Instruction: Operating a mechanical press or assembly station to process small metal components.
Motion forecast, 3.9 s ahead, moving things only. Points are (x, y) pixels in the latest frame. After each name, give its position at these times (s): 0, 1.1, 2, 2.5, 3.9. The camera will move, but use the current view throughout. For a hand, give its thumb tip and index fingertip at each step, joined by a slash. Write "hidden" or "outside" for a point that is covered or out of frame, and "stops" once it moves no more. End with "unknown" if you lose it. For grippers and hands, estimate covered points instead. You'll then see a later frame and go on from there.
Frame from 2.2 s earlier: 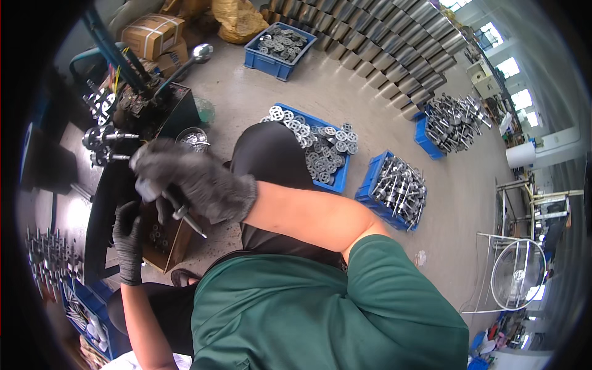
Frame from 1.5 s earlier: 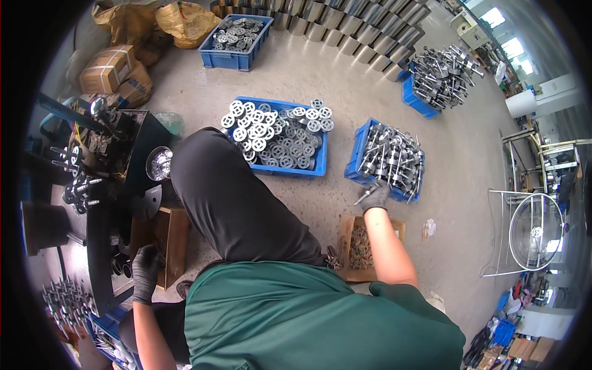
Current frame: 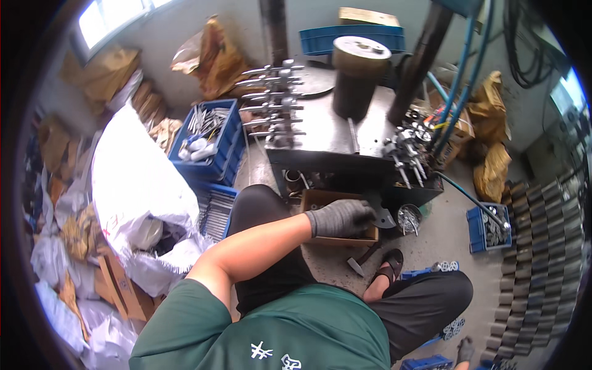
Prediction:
left hand: (365, 226)/(372, 220) (392, 206)/(395, 192) (385, 197)/(386, 190) (383, 194)/(386, 189) (380, 191)/(383, 188)
right hand: (464, 337)/(464, 335) (330, 228)/(330, 217) (334, 224)/(334, 217) (328, 221)/(329, 217) (315, 228)/(315, 222)

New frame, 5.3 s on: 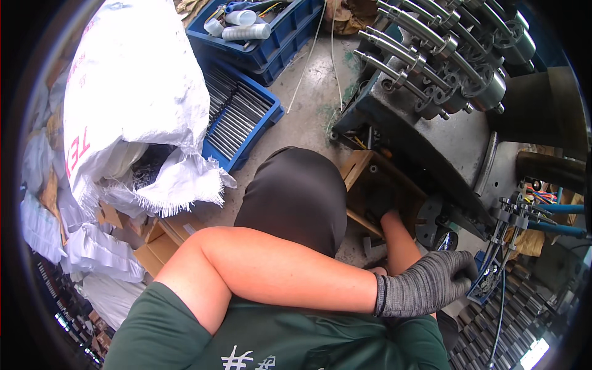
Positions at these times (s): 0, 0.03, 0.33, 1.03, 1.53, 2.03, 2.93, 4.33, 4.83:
steel shaft with rotor: hidden hidden hidden hidden hidden hidden hidden outside (480, 237)
left hand: (467, 283)/(470, 275) (467, 283)/(470, 275) (466, 285)/(470, 276) (465, 283)/(469, 274) (466, 285)/(468, 275) (464, 283)/(471, 274) (465, 298)/(482, 294) outside (442, 259)/(470, 266)
right hand: (365, 194)/(368, 187) (364, 196)/(367, 189) (361, 195)/(364, 189) (361, 187)/(364, 182) (357, 192)/(361, 188) (368, 206)/(375, 199) (475, 144)/(478, 117) (454, 303)/(459, 299) (454, 298)/(461, 293)

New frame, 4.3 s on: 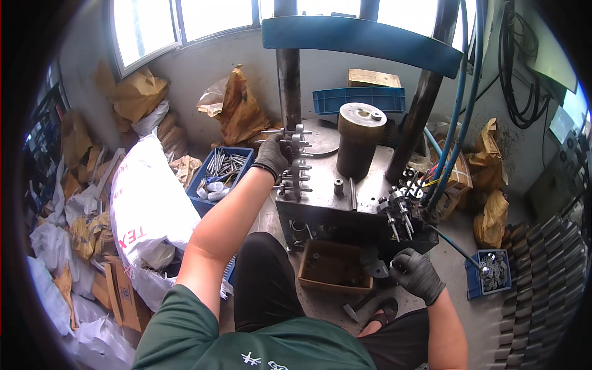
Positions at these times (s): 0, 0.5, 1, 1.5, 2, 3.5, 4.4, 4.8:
steel shaft with rotor: (285, 137) (350, 218) (359, 244) (365, 239) (362, 241) (381, 102) stops
blue press lever with chrome ball knob: (457, 248) (457, 248) (457, 248) (457, 248) hidden (453, 245) (449, 252) (448, 259)
left hand: (282, 134)/(285, 136) (348, 246)/(357, 233) (366, 249)/(368, 232) (369, 246)/(371, 243) (366, 245)/(370, 244) (392, 108)/(387, 92) stops
right hand: (395, 271)/(396, 266) (392, 268)/(391, 260) (379, 170)/(381, 166) (385, 117)/(390, 114) (392, 121)/(397, 120) (454, 271)/(459, 254) (454, 284)/(456, 269) (449, 298)/(449, 294)

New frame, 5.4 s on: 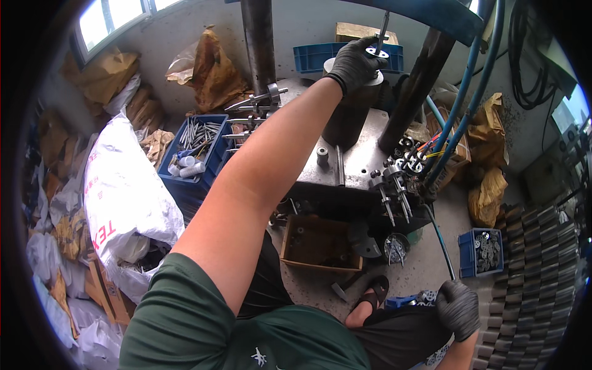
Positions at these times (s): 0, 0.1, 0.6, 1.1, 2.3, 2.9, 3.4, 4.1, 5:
steel shaft with rotor: (376, 55) (377, 55) (378, 57) (377, 57) (378, 59) (350, 49) (331, 188) (370, 264) outside
blue press lever with chrome ball knob: (443, 247) (446, 246) (473, 200) (446, 251) (456, 237) (476, 186) (482, 229) (460, 236) (460, 236)
left hand: (386, 64)/(381, 42) (385, 65)/(381, 43) (389, 61)/(380, 54) (388, 61)/(378, 55) (388, 64)/(379, 57) (350, 53)/(354, 39) (336, 202)/(347, 186) (334, 224)/(348, 209) (319, 213)/(331, 211)
right hand: (443, 294)/(444, 293) (446, 291)/(447, 286) (510, 159)/(515, 141) (441, 299)/(441, 294) (472, 262)/(472, 251) (499, 129)/(506, 122) (507, 188)/(510, 183) (391, 252)/(378, 258) outside

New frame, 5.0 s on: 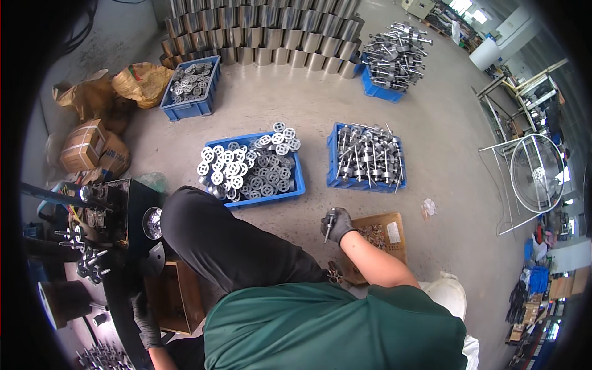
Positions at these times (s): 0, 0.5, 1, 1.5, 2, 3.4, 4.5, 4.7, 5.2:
steel shaft with rotor: (331, 220) (325, 186) (335, 133) (343, 131) hidden hidden hidden hidden hidden
steel shaft with rotor: hidden hidden hidden hidden hidden (99, 331) (114, 316) (111, 312) (104, 317)
left hand: (147, 304)/(142, 293) (152, 316)/(147, 305) (158, 339)/(154, 326) (159, 336)/(155, 323) (153, 325)/(144, 315) (96, 325)/(94, 331) (108, 319)/(105, 312) stops
right hand: (336, 206)/(332, 211) (322, 189)/(326, 173) (324, 134)/(324, 132) (339, 139)/(339, 126) (307, 181)/(308, 173) (148, 271)/(142, 269) unknown

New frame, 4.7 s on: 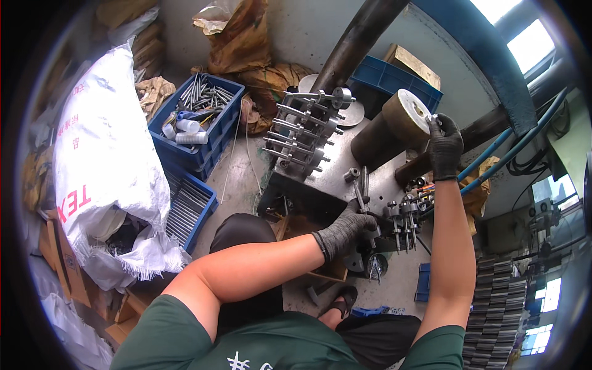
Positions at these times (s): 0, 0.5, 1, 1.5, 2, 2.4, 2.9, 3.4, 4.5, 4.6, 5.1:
steel shaft with rotor: (366, 220) (369, 210) (367, 215) (421, 143) (425, 95) (425, 95) (430, 100) stops
blue press lever with chrome ball knob: (426, 249) (426, 249) (426, 249) (426, 249) (426, 249) (426, 249) (426, 249) (445, 270) (433, 278) (436, 273) (456, 263)
left hand: (373, 224)/(369, 200) (374, 217)/(376, 211) (369, 219)/(368, 203) (417, 159)/(423, 133) (430, 102)/(432, 83) (430, 105)/(432, 87) (435, 110)/(438, 91) (438, 113)/(436, 89) (438, 111)/(432, 99) stops
right hand: (430, 119)/(434, 115) (428, 114)/(430, 112) (417, 198)/(417, 193) (363, 290)/(362, 283) (358, 292)/(355, 275) (355, 303)/(352, 284) (399, 295)/(402, 279) (444, 295)/(444, 282) (427, 311)/(427, 302) (434, 304)/(434, 294) (487, 258)/(493, 251)

